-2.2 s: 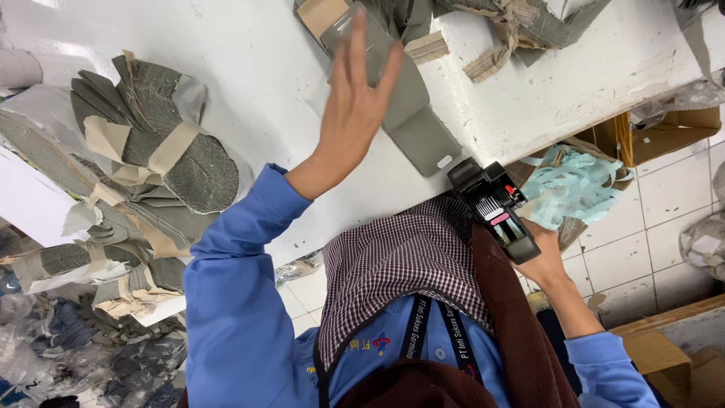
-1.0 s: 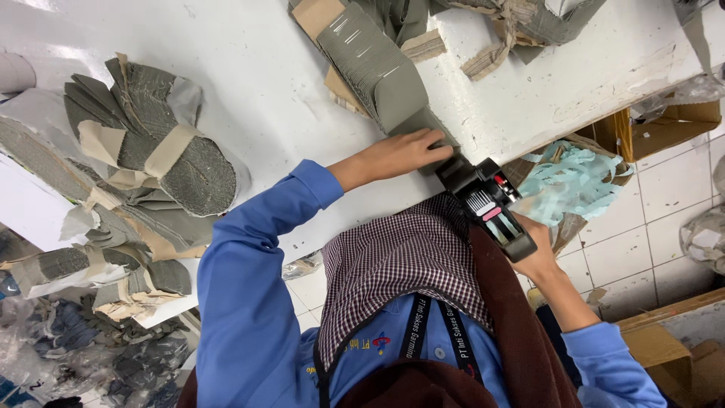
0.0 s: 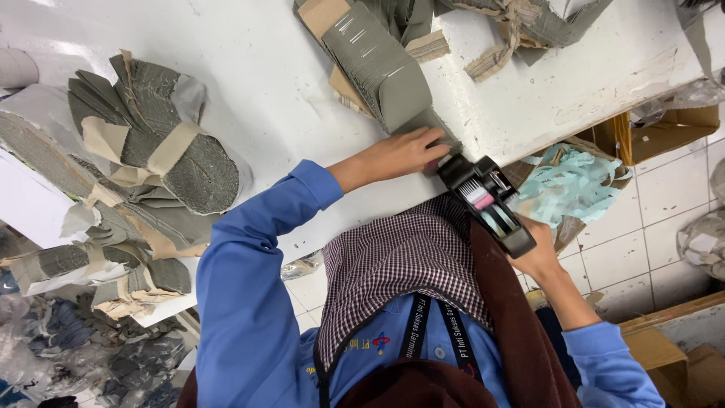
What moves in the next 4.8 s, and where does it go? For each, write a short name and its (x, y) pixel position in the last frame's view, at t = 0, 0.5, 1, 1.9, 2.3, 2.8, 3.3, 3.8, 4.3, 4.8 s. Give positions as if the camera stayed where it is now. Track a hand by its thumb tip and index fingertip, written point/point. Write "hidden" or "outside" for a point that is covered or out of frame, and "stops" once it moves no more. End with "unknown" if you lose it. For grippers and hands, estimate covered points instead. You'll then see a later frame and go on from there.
left hand: (424, 157)/(446, 151) (423, 150)/(459, 150) (427, 158)/(442, 157) (420, 158)/(447, 149) (418, 163)/(441, 152) (425, 159)/(446, 148) (393, 113)/(416, 57) (424, 157)/(444, 144) stops

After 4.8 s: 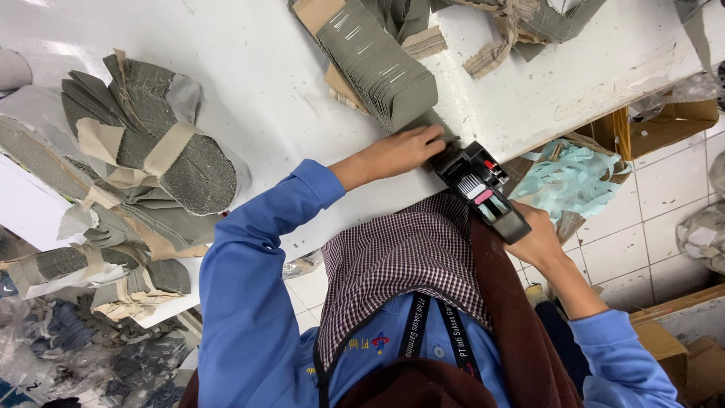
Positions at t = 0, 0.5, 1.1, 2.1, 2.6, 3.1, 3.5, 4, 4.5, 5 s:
black handheld label gun: (477, 185) (484, 189) (489, 194) (535, 125) (516, 188) (478, 185) (494, 193) (493, 194) (483, 188) (478, 185)
left hand: (424, 151)/(441, 146) (428, 148)/(442, 147) (425, 154)/(440, 144) (417, 155)/(439, 151) (428, 160)/(433, 154) (426, 163)/(436, 151) (423, 154)/(438, 144) (425, 157)/(430, 153) (420, 170)/(431, 154) (425, 156)/(437, 145)
right hand: (508, 231)/(509, 228) (510, 236)/(516, 230) (510, 240)/(518, 234) (527, 181)/(534, 178) (524, 225)/(543, 231) (500, 231)/(509, 233) (513, 240)/(525, 238) (508, 242)/(519, 239) (504, 235)/(513, 231) (505, 229)/(508, 229)

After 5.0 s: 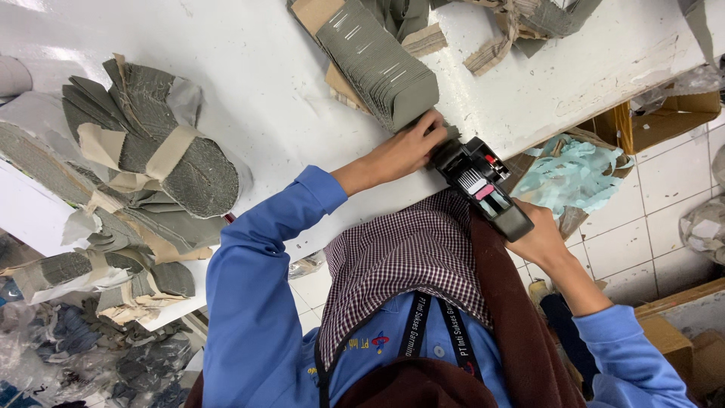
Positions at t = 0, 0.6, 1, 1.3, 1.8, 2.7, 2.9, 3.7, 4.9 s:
black handheld label gun: (480, 181) (528, 91) (533, 102) stops
tied stack of olive fabric strips: (378, 69) (377, 67) (376, 67) (375, 69) (378, 73) (350, 91) (356, 108) (313, 111) (316, 110)
red pen: hidden (240, 231) (240, 231) (240, 231) (240, 231) (240, 231) (240, 231) (240, 231) (418, 135)
left hand: (426, 154)/(439, 142) (428, 155)/(428, 157) (425, 162)/(429, 155) (427, 166)/(427, 156) (425, 169)/(427, 159) (319, 110)/(305, 83) (307, 165)/(320, 129) (285, 227)/(251, 208) (297, 115)/(302, 111)
right hand: (507, 226)/(511, 226) (534, 152)/(555, 120) (448, 157)/(453, 141) (444, 157)/(451, 149) (444, 155)/(449, 155) (387, 42)/(364, 39) (469, 48)/(444, 102) (390, 191)/(370, 180) (353, 172)/(346, 168)

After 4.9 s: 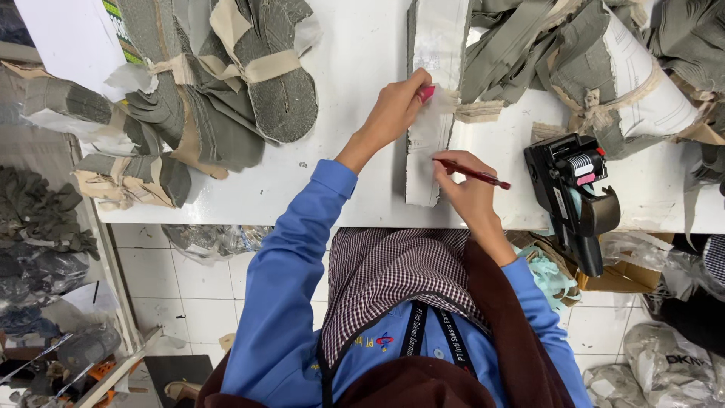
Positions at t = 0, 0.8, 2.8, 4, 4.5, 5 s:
tied stack of olive fabric strips: (434, 102) (440, 101) outside outside stops
olive fabric bundle with brown and white paper covers: (263, 66) (263, 66) (263, 66) (375, 101) (384, 101) (397, 104)
red pen: (472, 173) (468, 141) hidden (448, 119) stops
beige cloth tie strip: (270, 66) (270, 66) (270, 66) (270, 66) (398, 96) (376, 114)
left hand: (415, 97)/(423, 95) (449, 136)/(440, 115) outside (372, 130)/(333, 90) (390, 148)/(385, 113) (261, 101)/(287, 93)
right hand: (437, 164)/(433, 158) (453, 127)/(468, 132) (531, 264)/(542, 258) (378, 140)/(392, 114) (392, 105)/(399, 103) (461, 130)/(467, 127)

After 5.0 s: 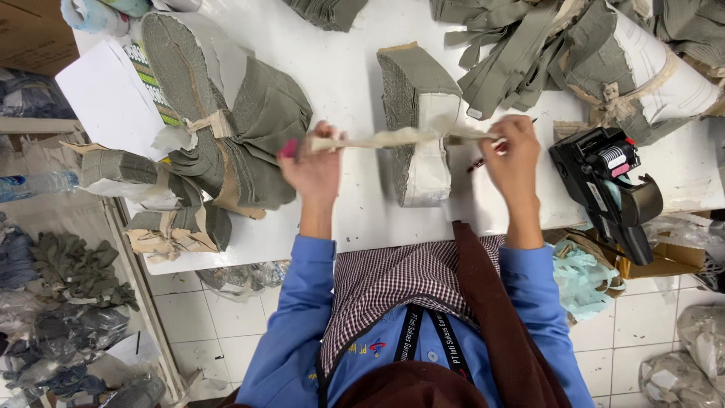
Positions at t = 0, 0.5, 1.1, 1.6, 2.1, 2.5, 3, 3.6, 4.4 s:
black handheld label gun: (605, 184) (605, 184) (605, 184) (605, 184) (605, 184) (605, 184) (605, 184) (607, 178) (534, 213)
olive fabric bundle with brown and white paper covers: (419, 125) (418, 123) (420, 119) (421, 148) (445, 189) (383, 135) (411, 110) (427, 104) (435, 83)
beige cloth tie strip: (402, 137) (374, 139) stops
left hand: (292, 141)/(314, 130) (429, 118)/(376, 83) (419, 116)/(402, 84) (374, 183)/(360, 180) (404, 91)/(411, 84) (363, 95)/(316, 83) (398, 72)/(358, 30) (452, 181)/(476, 143) (540, 257)/(564, 166)
right hand: (485, 139)/(490, 136) (449, 41)/outside (431, 116)/(404, 56) (451, 230)/(442, 190) (475, 304)/(469, 286) (445, 221)/(439, 221) (463, 207)/(441, 208) (609, 247)/(633, 231) (503, 258)/(531, 211)

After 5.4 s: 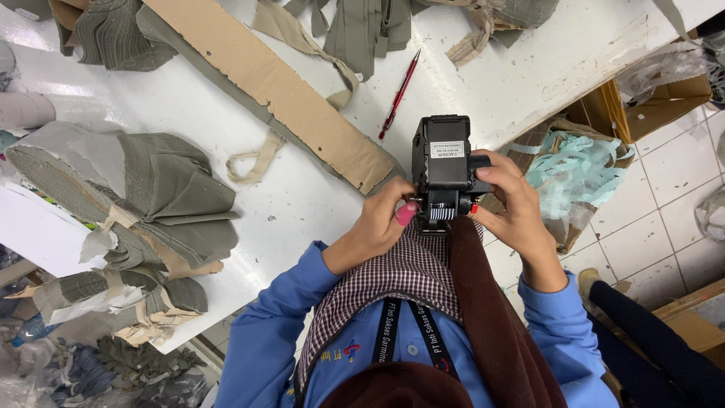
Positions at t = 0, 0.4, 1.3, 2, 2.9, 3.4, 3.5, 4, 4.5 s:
black handheld label gun: (446, 172) (447, 171) (439, 169) (487, 170) (474, 196) (491, 104) (488, 103) (480, 110) (480, 110)
olive fabric bundle with brown and white paper covers: (270, 88) (270, 88) (270, 88) (278, 97) (312, 103) (298, 114) (297, 113) (304, 108) (304, 110)
left hand: (412, 204)/(416, 199) (417, 203)/(422, 185) (455, 230)/(434, 135) (395, 167)/(411, 144) (378, 185)/(389, 169) (363, 165)/(383, 151) (380, 181)/(396, 159) (391, 155)/(393, 150) (388, 157)/(391, 150)
right hand: (458, 205)/(478, 172) (458, 205)/(480, 171) (450, 210)/(467, 166) (482, 221)/(481, 200) (480, 226)/(482, 206) (480, 151)/(494, 136) (482, 154)/(484, 140) (391, 183)/(392, 174) (389, 178)/(395, 175)

